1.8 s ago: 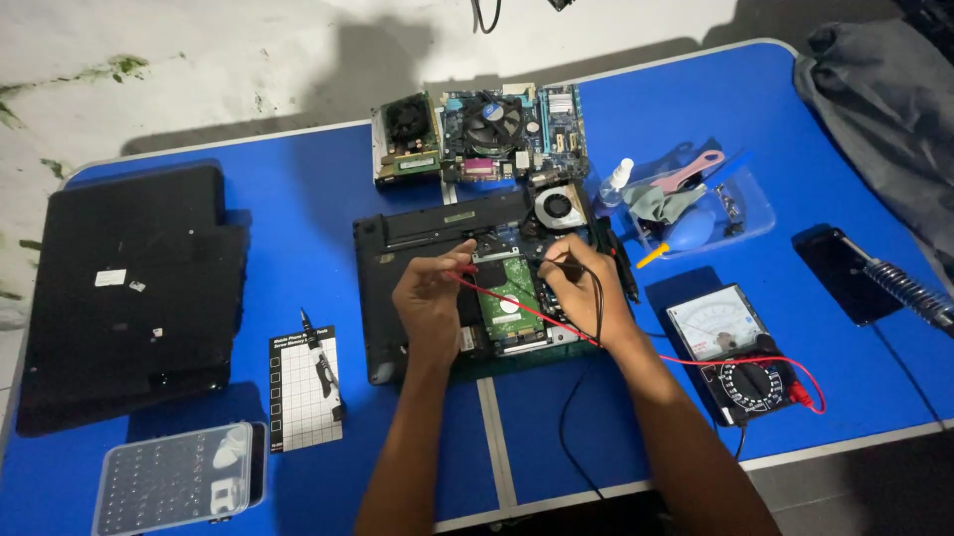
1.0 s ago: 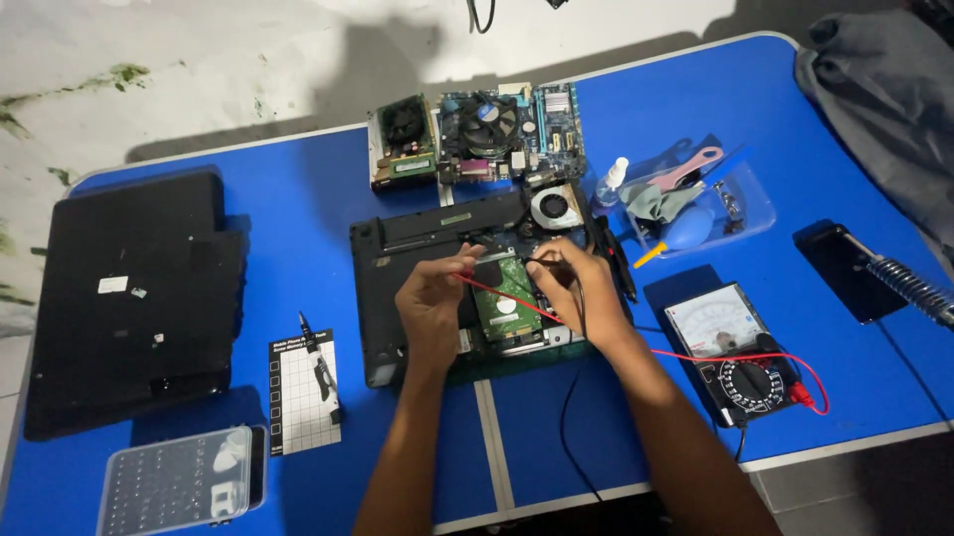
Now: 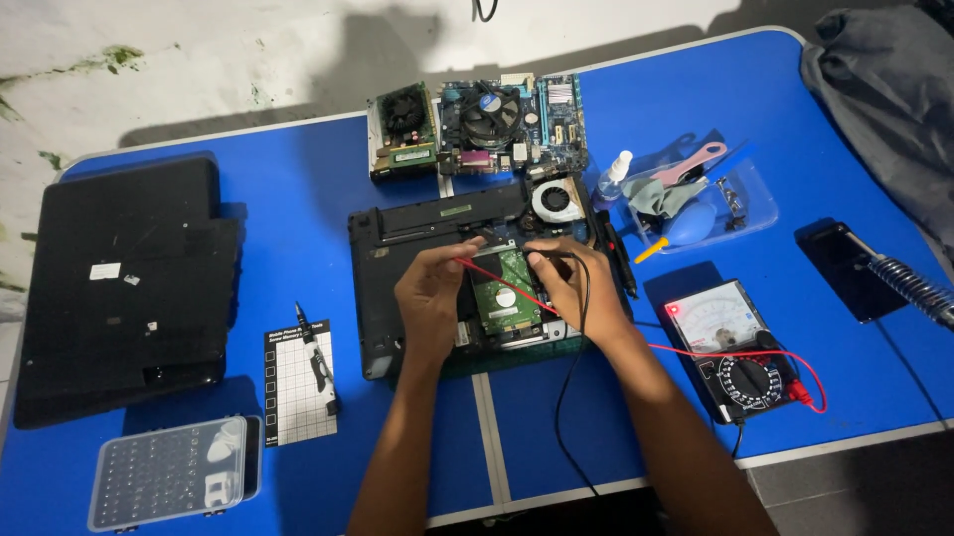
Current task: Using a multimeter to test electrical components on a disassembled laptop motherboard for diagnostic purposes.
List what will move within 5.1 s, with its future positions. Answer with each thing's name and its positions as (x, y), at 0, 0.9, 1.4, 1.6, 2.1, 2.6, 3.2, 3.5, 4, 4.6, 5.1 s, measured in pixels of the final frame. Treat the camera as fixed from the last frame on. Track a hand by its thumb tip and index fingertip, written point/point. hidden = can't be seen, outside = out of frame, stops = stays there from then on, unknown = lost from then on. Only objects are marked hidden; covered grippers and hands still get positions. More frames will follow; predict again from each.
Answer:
red multimeter probe: (465, 261) (465, 266) (468, 265) (467, 265) (463, 264) (476, 269) (483, 268) stops
left hand: (457, 255)/(467, 247) (461, 259)/(468, 257) (465, 261)/(470, 260) (467, 260)/(472, 256) (458, 256)/(466, 255) (473, 263)/(476, 264) (475, 265)/(480, 266) (479, 266)/(484, 268) stops

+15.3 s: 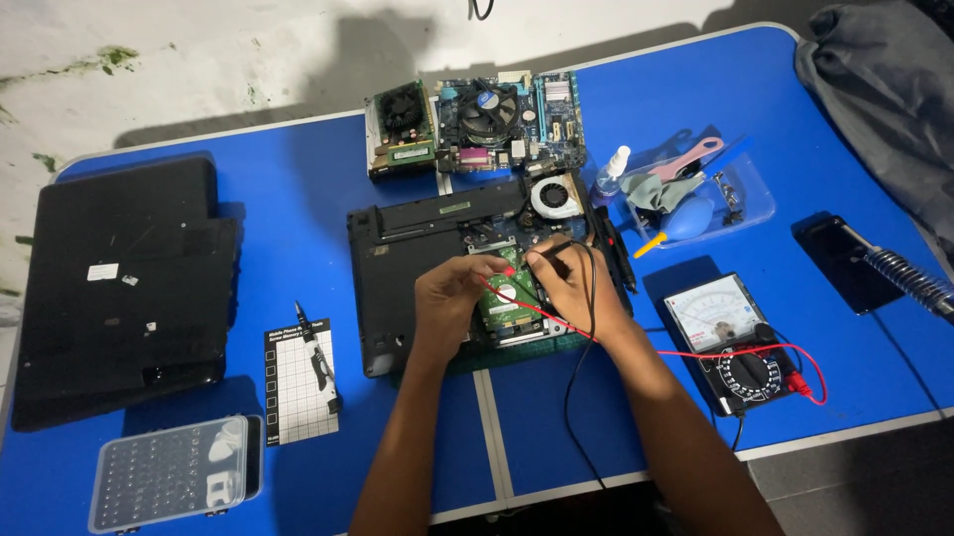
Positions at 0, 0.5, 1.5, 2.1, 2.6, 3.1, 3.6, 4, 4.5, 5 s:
right hand: (531, 253)/(529, 260) (533, 252)/(528, 256) (528, 262)/(524, 272) (524, 268)/(520, 278) (524, 269)/(520, 279) (527, 264)/(523, 274) (523, 265)/(519, 273) (522, 265)/(516, 273) (522, 266)/(515, 274) (524, 271)/(520, 281)

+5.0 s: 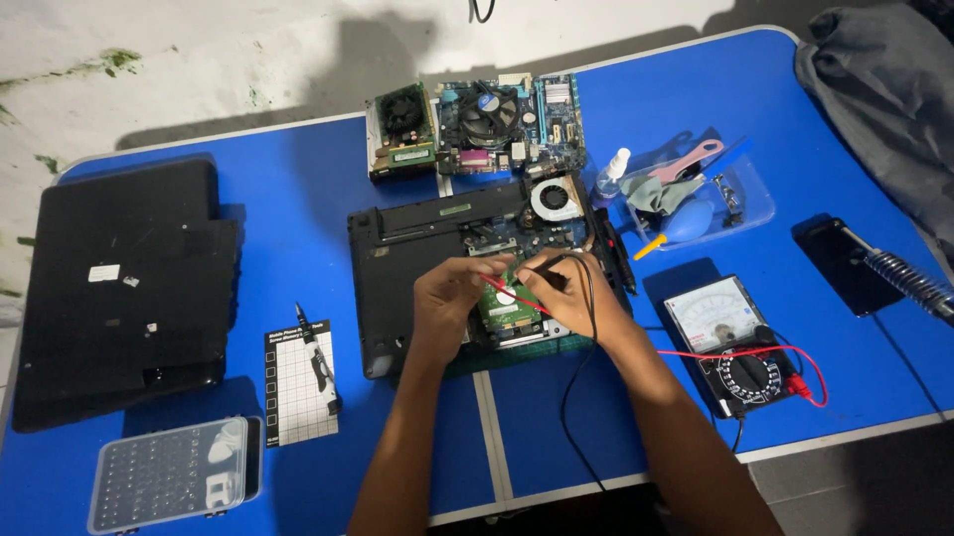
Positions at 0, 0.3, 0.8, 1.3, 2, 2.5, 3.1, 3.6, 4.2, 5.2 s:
black multimeter probe: (546, 270) (548, 267) (547, 266) (546, 267) (546, 267) (546, 269) (544, 273) (541, 290) (543, 289) (552, 280)
right hand: (524, 273)/(520, 283) (526, 271)/(520, 281) (525, 269)/(521, 281) (525, 267)/(521, 279) (525, 270)/(521, 282) (523, 273)/(518, 284) (520, 277)/(513, 282) (515, 290)/(506, 293) stops

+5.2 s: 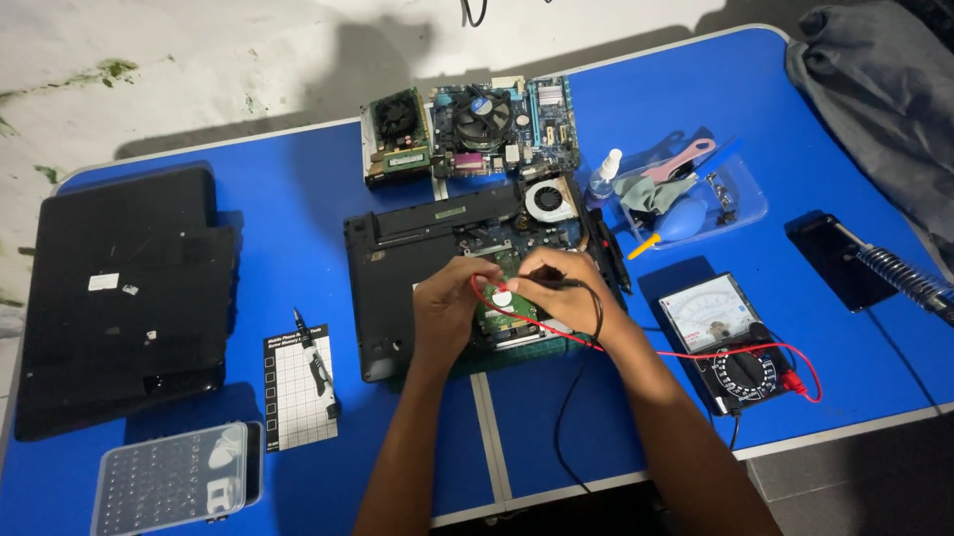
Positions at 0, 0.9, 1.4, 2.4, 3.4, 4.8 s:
red multimeter probe: (490, 283) (477, 284) (480, 286) (474, 287) stops
left hand: (490, 273)/(500, 268) (472, 269)/(483, 273) (471, 269)/(482, 276) (471, 271)/(480, 279) (466, 270)/(476, 280) (463, 266)/(472, 280)

